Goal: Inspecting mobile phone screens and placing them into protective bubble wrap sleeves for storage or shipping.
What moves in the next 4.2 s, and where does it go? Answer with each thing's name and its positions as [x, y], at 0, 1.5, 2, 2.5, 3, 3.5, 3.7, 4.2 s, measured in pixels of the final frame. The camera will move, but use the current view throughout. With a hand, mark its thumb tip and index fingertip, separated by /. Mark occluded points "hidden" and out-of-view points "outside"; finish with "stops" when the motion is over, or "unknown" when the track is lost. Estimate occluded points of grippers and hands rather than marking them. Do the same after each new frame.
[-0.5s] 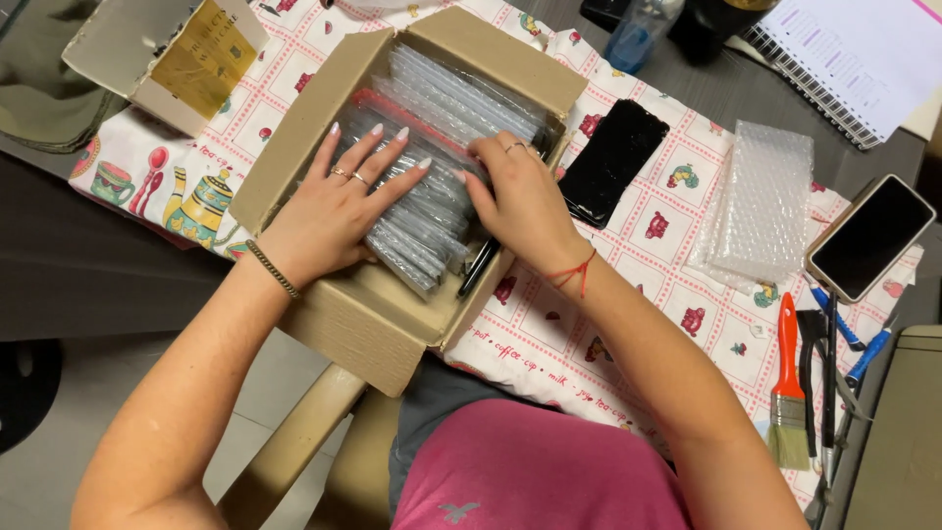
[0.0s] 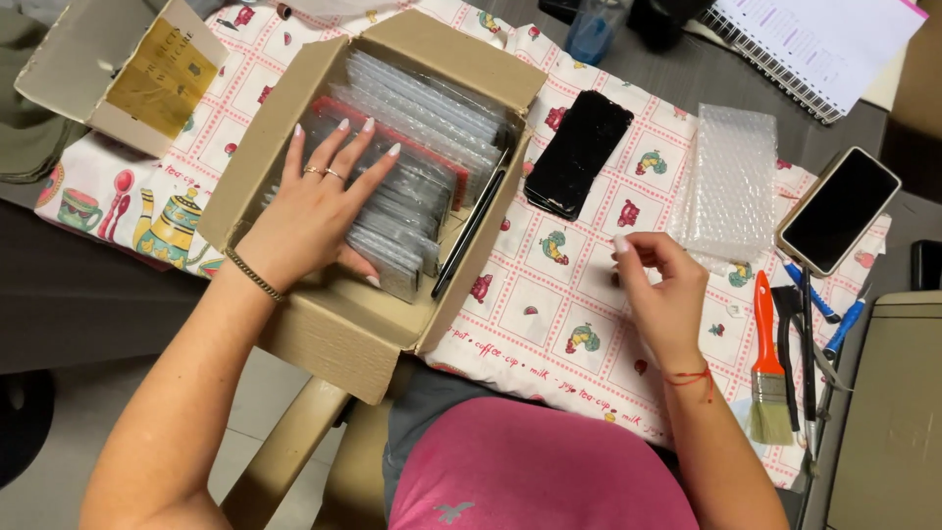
black phone screen: [578, 152] [578, 152] [578, 152] [579, 152] [600, 147] [681, 179] [619, 255] [577, 312]
clear bubble wrap sleeve: [730, 184] [689, 253] [560, 271] [561, 322] [583, 331] [604, 323] [600, 320] [584, 338]
left hand: [367, 284]/[395, 158] [676, 286]/[662, 225] [563, 305]/[551, 235] [555, 372]/[596, 299] [538, 341]/[584, 343] [564, 342]/[572, 323] [557, 334]/[566, 320] [528, 332]/[535, 322]
right hand: [620, 244]/[618, 243] [687, 321]/[687, 335] [624, 321]/[630, 303] [577, 162]/[594, 192] [605, 158]/[626, 187] [687, 210]/[675, 191] [648, 284]/[631, 275] [637, 332]/[629, 330]

